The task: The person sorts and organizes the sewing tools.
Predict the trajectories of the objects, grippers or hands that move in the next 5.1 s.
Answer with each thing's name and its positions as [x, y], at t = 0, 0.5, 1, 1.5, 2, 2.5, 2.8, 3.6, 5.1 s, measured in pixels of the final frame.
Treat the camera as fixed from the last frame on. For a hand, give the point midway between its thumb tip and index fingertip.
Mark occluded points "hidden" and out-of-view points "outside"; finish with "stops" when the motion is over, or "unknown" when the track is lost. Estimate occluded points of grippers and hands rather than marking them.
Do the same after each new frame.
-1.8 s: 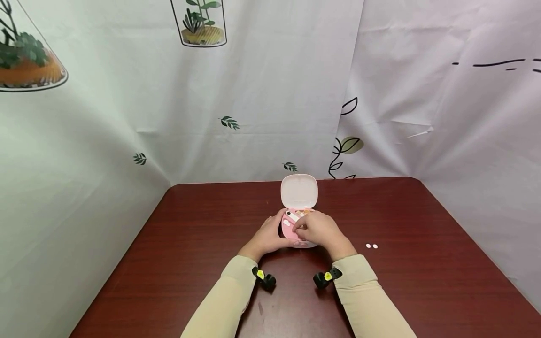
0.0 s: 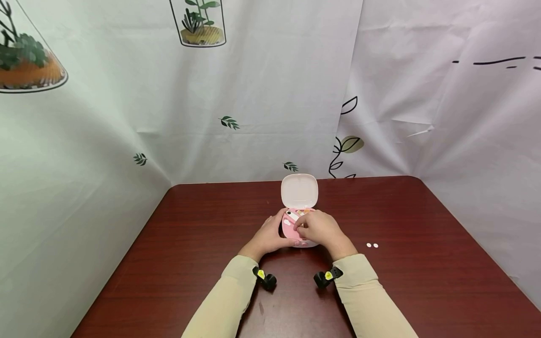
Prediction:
small white button: [369, 245] [369, 245] [369, 245] [369, 245] [369, 245] [366, 243] [348, 231] [298, 229] hidden
right hand: [294, 232] [296, 224] [310, 211] [354, 222] [368, 247] [368, 247] [348, 234] [297, 230] [290, 239]

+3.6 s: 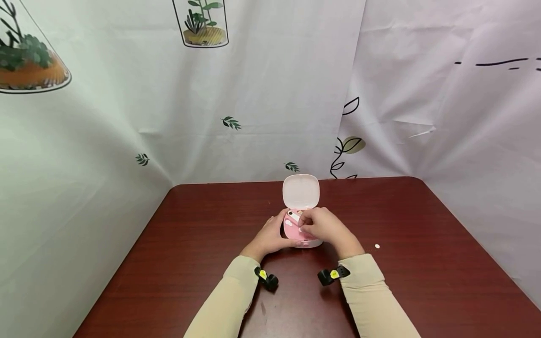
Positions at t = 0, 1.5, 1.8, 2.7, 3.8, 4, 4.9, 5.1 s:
small white button: [300, 229] hidden hidden hidden hidden hidden [287, 227] [287, 227]
right hand: [299, 230] [292, 239] [291, 237] [289, 232] [289, 232] [289, 230] [372, 244] [375, 250]

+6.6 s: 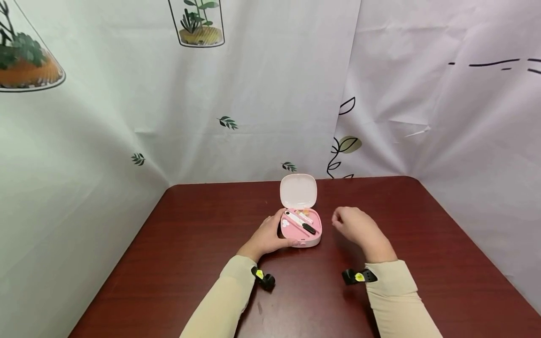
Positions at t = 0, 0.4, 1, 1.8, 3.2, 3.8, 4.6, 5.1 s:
left hand: [290, 226] [290, 227] [290, 227] [290, 227] [273, 200] [275, 199] [278, 206] [279, 210]
right hand: [335, 225] [297, 229] [289, 239] [286, 238] [322, 193] [318, 193] stops

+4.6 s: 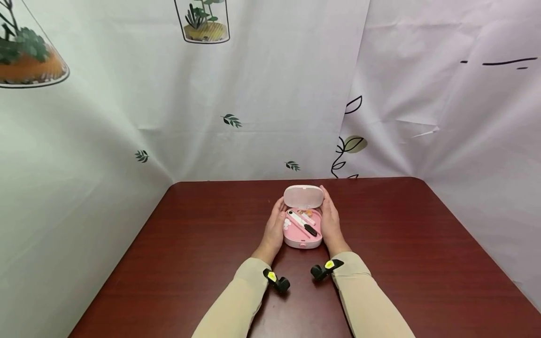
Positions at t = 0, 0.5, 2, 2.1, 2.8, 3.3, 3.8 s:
left hand: [281, 206] [282, 209] [283, 214] stops
right hand: [321, 192] [318, 194] [315, 211] [314, 211] [313, 214] [313, 215] unknown

